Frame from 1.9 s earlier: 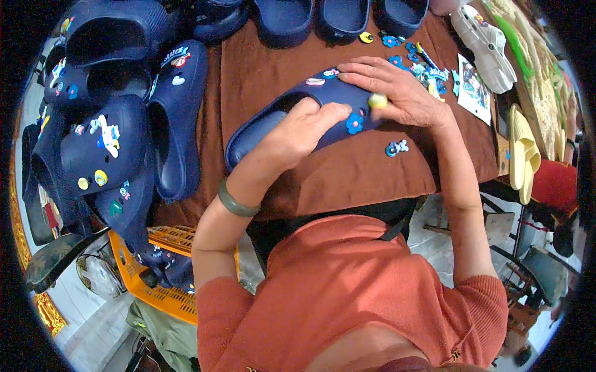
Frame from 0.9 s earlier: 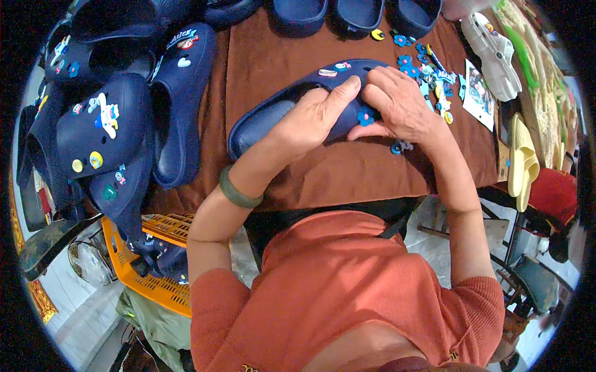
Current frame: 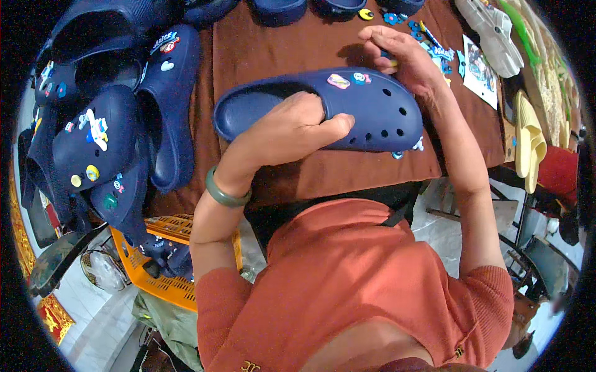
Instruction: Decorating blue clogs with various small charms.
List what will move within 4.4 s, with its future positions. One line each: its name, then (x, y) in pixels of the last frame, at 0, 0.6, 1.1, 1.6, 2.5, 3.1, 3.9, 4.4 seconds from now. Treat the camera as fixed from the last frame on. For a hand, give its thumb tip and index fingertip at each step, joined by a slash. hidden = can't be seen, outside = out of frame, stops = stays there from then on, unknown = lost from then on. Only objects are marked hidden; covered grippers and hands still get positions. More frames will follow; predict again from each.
navy blue clog: (321, 109) (328, 119) (327, 117) (328, 123) stops
round blue swirl charm: (360, 78) (373, 92) hidden hidden hidden hidden hidden hidden
pink oval charm: (338, 81) (351, 93) (346, 87) (351, 91) hidden hidden hidden (364, 101)
left hand: (348, 129)/(329, 126) (357, 141)/(347, 129) (344, 138)/(342, 117) (353, 143)/(337, 136) (349, 142)/(346, 138) (354, 149)/(343, 141) (360, 151)/(347, 142) (352, 152)/(352, 147)
right hand: (379, 32)/(361, 36) (382, 119)/(342, 77) (350, 68)/(347, 69) (354, 105)/(341, 83) (338, 87)/(347, 82) (341, 85)/(353, 82) (342, 86)/(361, 87) (347, 87)/(352, 88)

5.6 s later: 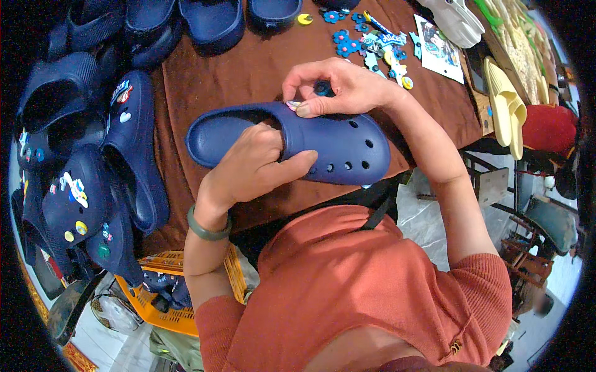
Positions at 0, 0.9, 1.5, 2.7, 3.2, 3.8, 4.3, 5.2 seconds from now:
left hand: (311, 159)/(296, 156) (311, 158)/(295, 158) (305, 160)/(305, 157) (322, 173)/(297, 160) (314, 171)/(303, 150) (310, 170)/(296, 152) (315, 172)/(301, 152) (318, 175)/(302, 158)
right hand: (298, 119)/(292, 105) (292, 116)/(294, 100) (290, 114)/(299, 102) (292, 113)/(296, 99) (292, 109)/(291, 98) (291, 104)/(286, 97) (293, 108)/(311, 97) (299, 112)/(312, 103)

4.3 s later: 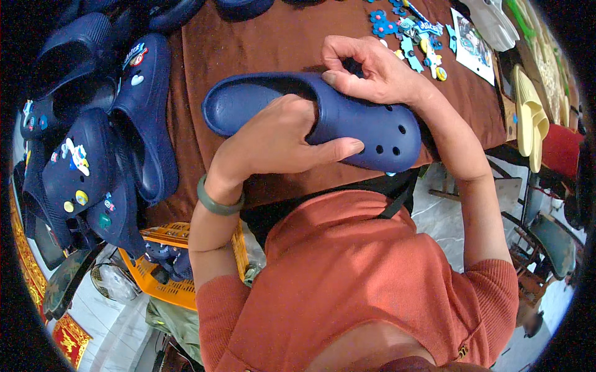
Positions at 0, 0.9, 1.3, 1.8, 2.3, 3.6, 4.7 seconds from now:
right hand: (326, 81)/(344, 72) (331, 86)/(345, 79) (332, 84)/(349, 78) (332, 81)/(344, 76) (317, 73)/(335, 79) (318, 69)/(339, 75) (318, 64)/(340, 78)

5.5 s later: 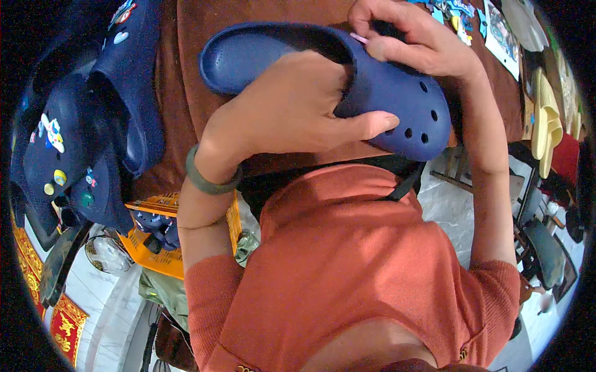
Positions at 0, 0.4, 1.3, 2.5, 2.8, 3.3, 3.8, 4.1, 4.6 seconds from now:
navy blue clog: (333, 81) (334, 80) (335, 73) (337, 86) (341, 83) (346, 78) (350, 77) (336, 85) (338, 74)
left hand: (360, 126)/(351, 94) (353, 119)/(337, 97) (368, 118)/(366, 99) (322, 161)/(326, 144) (329, 155)/(329, 138) (326, 151)/(323, 135) (282, 205)/(292, 187) outside (340, 97)/(334, 85)
right hand: (366, 59)/(367, 37) (356, 29)/(369, 29) (357, 25)/(373, 24) (345, 13)/(366, 14) (347, 30)/(366, 29) (346, 28)/(351, 23) (347, 35)/(354, 29) (342, 47)/(331, 34) outside

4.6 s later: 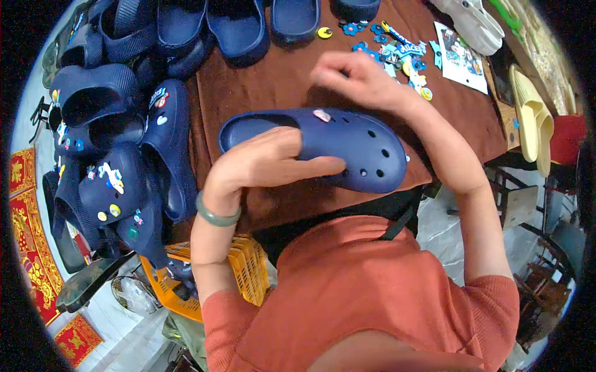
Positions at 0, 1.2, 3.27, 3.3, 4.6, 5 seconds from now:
navy blue clog: (315, 147) (266, 116) (278, 127) (278, 126) (281, 122) (285, 125)
pink oval charm: (321, 115) (257, 87) (284, 101) (282, 100) (269, 100) (275, 99)
long white cartoon charm: hidden (340, 65) (329, 76) (329, 71) (332, 92) (334, 93)
left hand: (316, 165)/(314, 156) (298, 97)/(312, 87) (328, 126)/(329, 127) (327, 126)/(327, 129) (301, 135)/(314, 103) (311, 136)/(321, 102)
right hand: (313, 78)/(319, 81) (343, 60)/(346, 56) (332, 78)/(321, 44) (331, 80)/(321, 45) (344, 95)/(329, 82) (340, 101)/(340, 90)

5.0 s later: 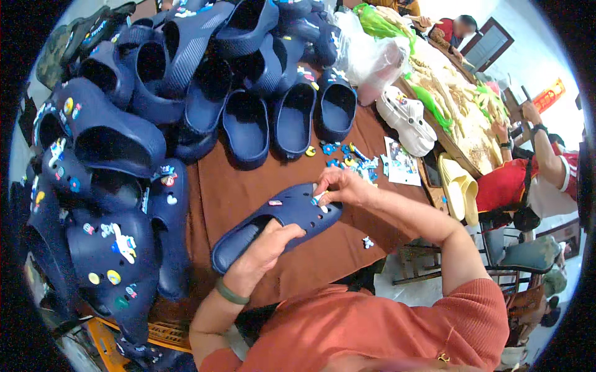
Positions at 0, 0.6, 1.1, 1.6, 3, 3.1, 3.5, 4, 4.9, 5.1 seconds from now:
navy blue clog: (277, 223) (279, 228) (283, 237) (291, 240) (290, 248) (291, 248) (294, 247) (291, 243) stops
pink oval charm: (275, 202) (276, 210) (286, 214) (289, 218) (290, 223) (290, 222) (291, 224) (292, 223) (293, 222) hidden
long white cartoon charm: (319, 200) (322, 213) (330, 218) (333, 229) (333, 245) (334, 245) (336, 245) (333, 217) hidden hidden
left hand: (305, 232)/(308, 207) (300, 243)/(307, 225) (305, 247)/(315, 232) (302, 252)/(308, 238) (298, 264)/(302, 246) (299, 262)/(305, 241) (303, 263)/(309, 237) (299, 265)/(306, 240) (298, 260)/(306, 238) (302, 265)/(308, 241)
right hand: (319, 205)/(318, 197) (326, 222)/(319, 210) (333, 225)/(329, 215) (337, 235)/(332, 223) (294, 230)/(287, 222) (292, 231)/(289, 223) (293, 233)/(292, 224) (287, 236)/(286, 228) (287, 230)/(286, 223) (287, 231)/(293, 225)

